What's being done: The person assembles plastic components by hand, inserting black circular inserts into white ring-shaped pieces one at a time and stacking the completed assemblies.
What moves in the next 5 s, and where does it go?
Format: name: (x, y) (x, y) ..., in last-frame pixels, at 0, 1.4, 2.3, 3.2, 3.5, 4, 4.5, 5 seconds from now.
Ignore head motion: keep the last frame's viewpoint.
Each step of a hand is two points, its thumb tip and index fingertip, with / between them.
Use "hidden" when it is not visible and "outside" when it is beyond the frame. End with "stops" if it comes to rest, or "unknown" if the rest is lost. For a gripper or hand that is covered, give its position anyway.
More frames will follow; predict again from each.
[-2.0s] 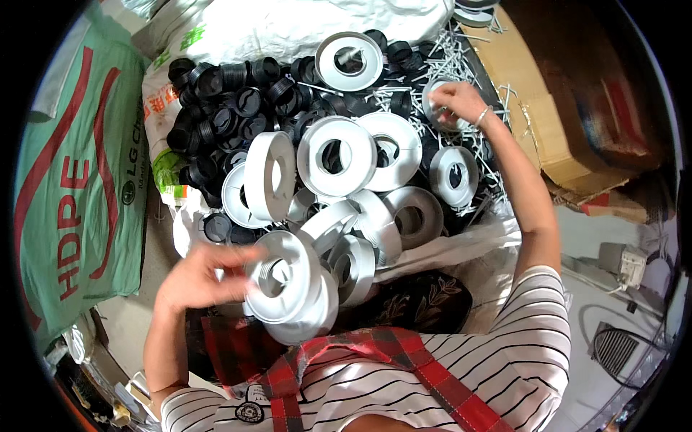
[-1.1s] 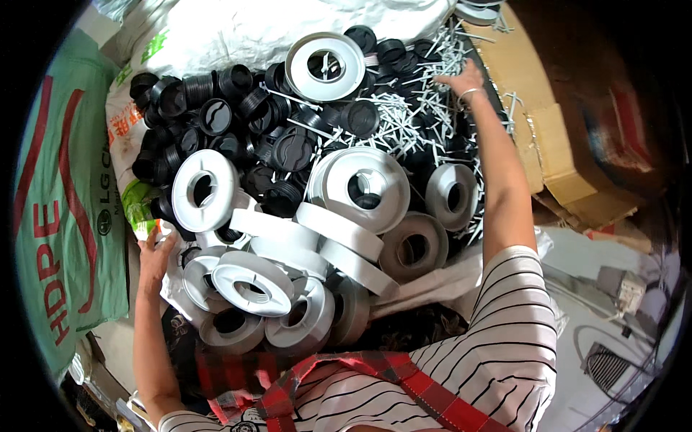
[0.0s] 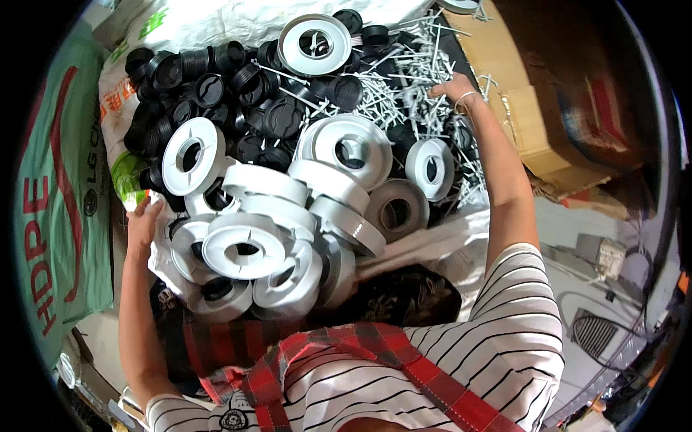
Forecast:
white plastic ring: (192, 156) (192, 156) (192, 156) (192, 156) (192, 156) (192, 156) (196, 153) (174, 227)
white plastic ring: (315, 44) (315, 44) (315, 44) (315, 44) (315, 44) (315, 44) (351, 49) (374, 128)
bunch of white plastic sprues: (419, 99) (419, 99) (391, 93) (529, 341) hidden hidden hidden hidden
left hand: (158, 204)/(149, 199) (154, 207)/(157, 190) (183, 226)/(186, 209) (187, 213)/(189, 193) (131, 215)/(135, 197) (184, 226)/(172, 202) (208, 190)/(196, 161) (163, 235)/(182, 225)
right hand: (432, 91)/(440, 79) (413, 128)/(420, 102) (391, 109)/(394, 79) (515, 358)/(527, 339) (511, 331)/(526, 310) (299, 105)/(312, 76) (310, 69)/(316, 62) (401, 170)/(398, 163)

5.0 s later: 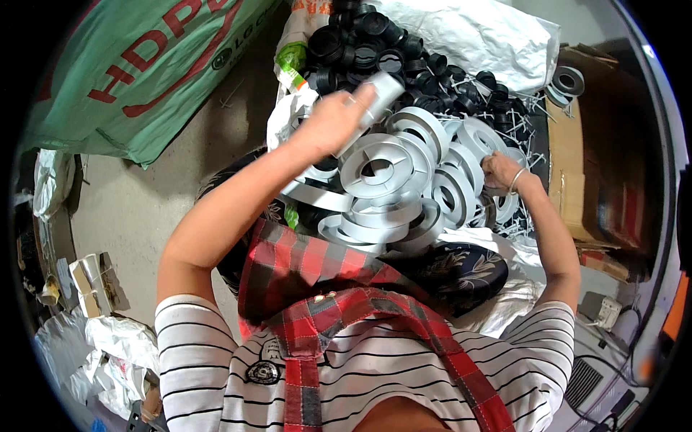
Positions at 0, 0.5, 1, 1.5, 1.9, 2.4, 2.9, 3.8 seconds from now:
white plastic ring: (371, 103) (267, 52) (303, 52) (381, 110) (381, 114) (381, 120) (381, 113) (355, 99)
black round insert: hidden hidden (345, 98) (397, 110) (397, 117) (393, 125) (403, 112) hidden
left hand: (377, 96)/(360, 111) (274, 41)/(276, 48) (302, 36)/(298, 40) (370, 80)/(378, 93) (377, 86)/(381, 102) (372, 81)/(383, 99) (385, 94)/(396, 102) (363, 85)/(326, 60)
right hand: (490, 180)/(490, 175) (322, 75)/(334, 63) (357, 118)/(357, 116) (417, 105)/(422, 100) (387, 142)/(413, 97) (407, 151)/(390, 105) (393, 118)/(411, 101) (438, 121)/(443, 115)

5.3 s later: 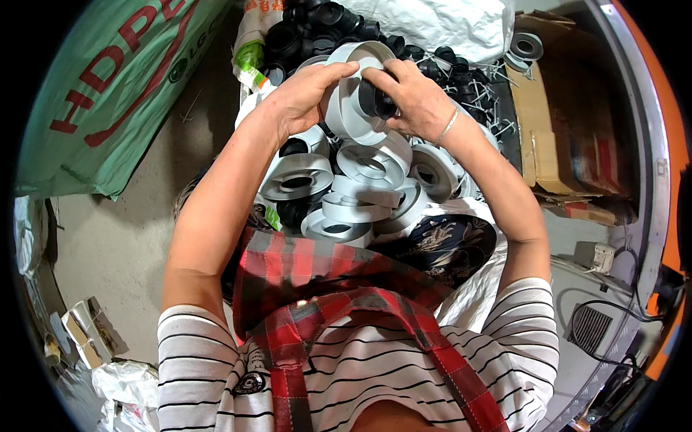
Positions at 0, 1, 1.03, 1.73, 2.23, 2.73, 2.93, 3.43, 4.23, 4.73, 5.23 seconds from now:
white plastic ring: (362, 92) (288, 43) (287, 45) (287, 45) hidden hidden hidden hidden hidden hidden hidden
white plastic ring: (296, 177) (296, 177) (296, 177) (316, 57) (296, 61) stops
white plastic ring: (296, 147) (296, 147) (296, 147) (296, 147) (307, 142) (336, 118) (346, 119) (355, 126) (290, 128) (300, 129) (300, 129)
white plastic ring: hidden hidden hidden hidden hidden hidden hidden hidden (380, 146) (310, 72) (317, 93)
black round insert: hidden hidden hidden hidden (395, 78) (370, 105) (361, 114) (371, 124) hidden hidden hidden
left hand: (355, 64)/(366, 74) (351, 55)/(311, 13) (349, 57)/(313, 17) (320, 76)/(302, 69) (292, 161)/(303, 147) (329, 101)/(336, 106) (332, 100)/(343, 106) (350, 107)/(361, 111) (327, 171)/(341, 125) (331, 87)/(319, 92) (324, 76)/(327, 82)
right hand: (392, 118)/(371, 68) (318, 178)/(320, 140) (315, 182)/(314, 148) (379, 80)/(392, 76) (398, 87)/(403, 79) (375, 129)/(377, 120) (356, 136)/(368, 90) (365, 138)/(375, 99) (394, 141)/(406, 123) (372, 86)/(375, 83) (366, 98)/(376, 80)

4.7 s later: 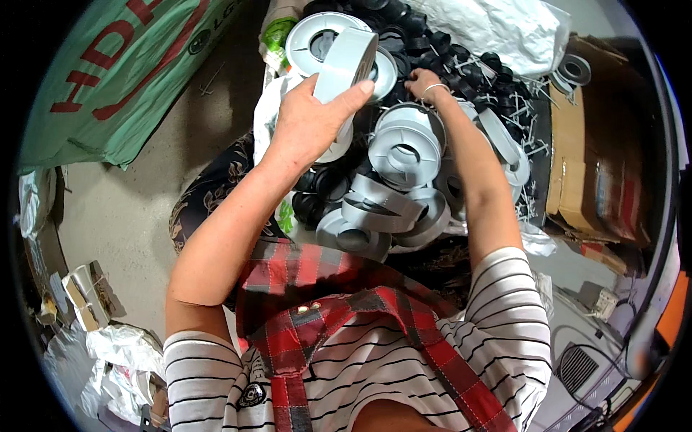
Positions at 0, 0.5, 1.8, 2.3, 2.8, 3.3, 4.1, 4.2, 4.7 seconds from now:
white plastic ring: (346, 70) (351, 94) (305, 111) (298, 112) (298, 112) (298, 112) hidden hidden hidden
white plastic ring: (404, 153) (404, 153) (402, 153) (378, 82) (380, 99) (395, 124) (314, 105) (307, 103) (307, 103)
white plastic ring: hidden hidden hidden (399, 135) hidden hidden (410, 147) (418, 128) (406, 112)
black round insert: (407, 82) (399, 83) (303, 110) (300, 113) (300, 113) hidden hidden hidden hidden
black round insert: hidden hidden hidden (428, 89) (407, 91) (412, 132) (313, 103) stops
left hand: (370, 92)/(353, 92) (362, 76)/(363, 81) (362, 150)/(355, 94) (392, 121)/(371, 101) (371, 68)/(378, 82) (390, 93)/(398, 108) (360, 132)/(346, 105) (372, 105)/(360, 109) (369, 74)/(363, 90)
right hand: (408, 83)/(411, 80) (403, 102)/(418, 84) (412, 152)/(427, 125) (424, 92)/(434, 91) (417, 81)/(423, 80) (405, 150)/(417, 89) (413, 139)/(416, 133) (432, 136)/(428, 123) (464, 99)/(426, 80)

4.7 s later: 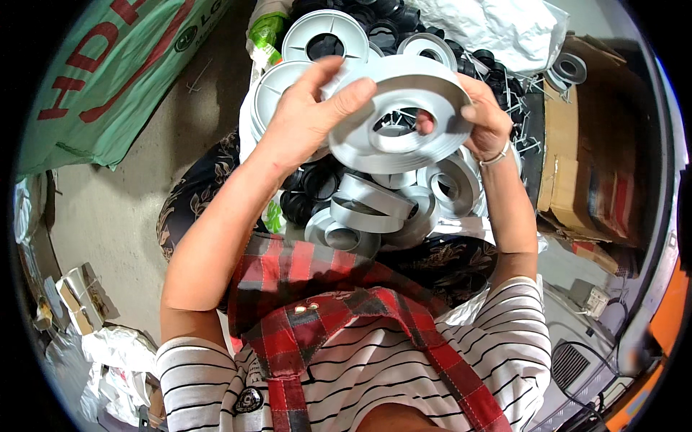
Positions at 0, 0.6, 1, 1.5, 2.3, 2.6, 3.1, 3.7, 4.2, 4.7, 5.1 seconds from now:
white plastic ring: (400, 113) (317, 72) (383, 103) (400, 114) (333, 75) (386, 129) stops
white plastic ring: (394, 162) (394, 162) (394, 162) (394, 162) (397, 152) (397, 162) (360, 74) (412, 119) (406, 111) (317, 51) (327, 54)
white plastic ring: (427, 56) (427, 56) (427, 56) (427, 56) (427, 56) (427, 56) (427, 56) (427, 56) (427, 56) (437, 67) (380, 71)
black round insert: hidden (407, 69) (403, 101) (419, 108) hidden hidden hidden hidden hidden (386, 127) (386, 127)
black round insert: hidden hidden hidden hidden hidden hidden (404, 94) (427, 113) (424, 109) (314, 47) (327, 54)
left hand: (363, 73)/(356, 89) (317, 51)/(323, 57) (376, 75)/(385, 88) (402, 97)/(411, 102) (357, 132)/(373, 99) (380, 178)/(408, 156) (363, 54)/(350, 59) (406, 92)/(411, 101) (415, 103)/(418, 97) (386, 100)/(355, 60) (381, 56)/(375, 68)
right hand: (462, 102)/(422, 80) (412, 84)/(406, 54) (396, 137)/(405, 74) (417, 122)/(416, 106) (412, 138)/(412, 121) (411, 126)/(413, 119) (409, 94)/(409, 89) (419, 139)/(434, 82) (422, 132)/(434, 120) (428, 82)/(446, 67) (414, 103)/(409, 76)

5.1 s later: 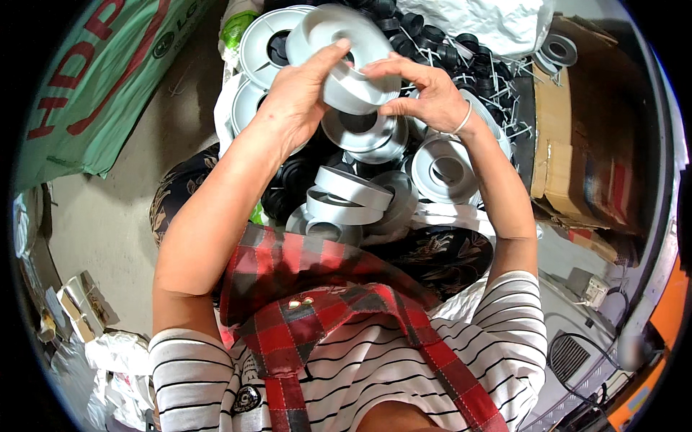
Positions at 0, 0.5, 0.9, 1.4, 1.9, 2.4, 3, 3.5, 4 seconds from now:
white plastic ring: (344, 59) (312, 58) (372, 82) (404, 139) (401, 119) (363, 125) (370, 124) (370, 124) hidden
white plastic ring: hidden hidden hidden hidden (496, 147) (481, 122) (399, 73) (370, 67) (413, 122)
black round insert: hidden (388, 79) (389, 79) (423, 130) (417, 108) hidden hidden hidden hidden
black round insert: hidden hidden hidden hidden hidden hidden (441, 63) (422, 57) (428, 119)
left hand: (340, 44)/(340, 57) (341, 47)/(333, 67) (363, 61)/(377, 69) (401, 105)/(410, 115) (404, 107)/(409, 105) (371, 158)/(376, 110) (404, 113)/(387, 94) (380, 58)/(380, 63) (406, 88)/(411, 103)
right hand: (385, 91)/(379, 63) (383, 91)/(390, 78) (390, 103)/(401, 71) (424, 156)/(421, 101) (406, 123)/(419, 113) (460, 127)/(476, 111) (434, 55)/(440, 53) (438, 50)/(440, 50) (435, 149)/(427, 86)

